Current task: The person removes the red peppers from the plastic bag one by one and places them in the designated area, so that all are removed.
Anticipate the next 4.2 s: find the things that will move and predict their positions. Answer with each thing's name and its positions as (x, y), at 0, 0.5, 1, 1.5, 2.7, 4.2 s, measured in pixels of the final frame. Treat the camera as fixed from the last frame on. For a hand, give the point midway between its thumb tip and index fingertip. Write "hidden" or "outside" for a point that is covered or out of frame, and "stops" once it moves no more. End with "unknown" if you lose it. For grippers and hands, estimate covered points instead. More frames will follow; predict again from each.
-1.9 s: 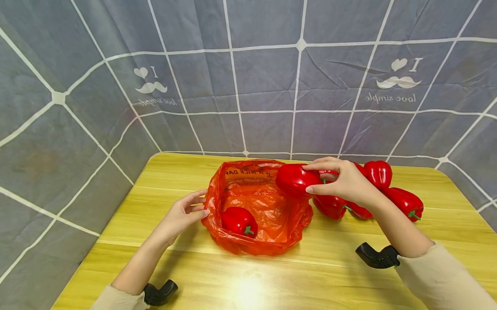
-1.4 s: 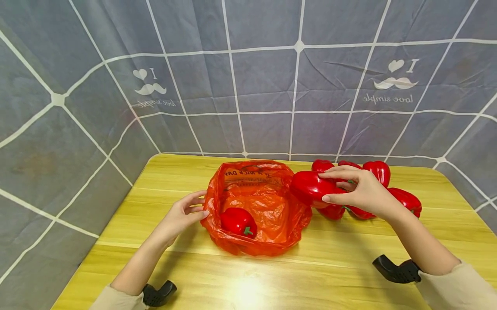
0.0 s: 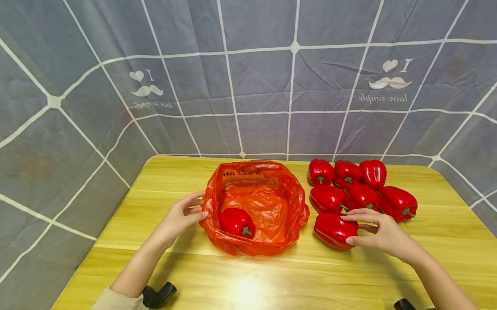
right hand: (343, 229) (340, 230) (338, 229) (339, 228) (299, 200) (236, 216)

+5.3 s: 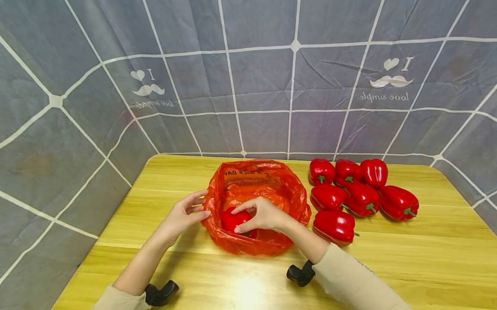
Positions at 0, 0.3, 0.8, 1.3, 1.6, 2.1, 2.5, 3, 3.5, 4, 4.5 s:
red bell pepper: (237, 221) (237, 221) (238, 218) (248, 212) (252, 209) (269, 198) (285, 193) (319, 193) (363, 199) (383, 214) (388, 224)
right hand: (230, 223) (230, 223) (233, 217) (244, 208) (249, 204) (268, 194) (284, 190) (322, 189) (368, 197) (392, 210) (398, 222)

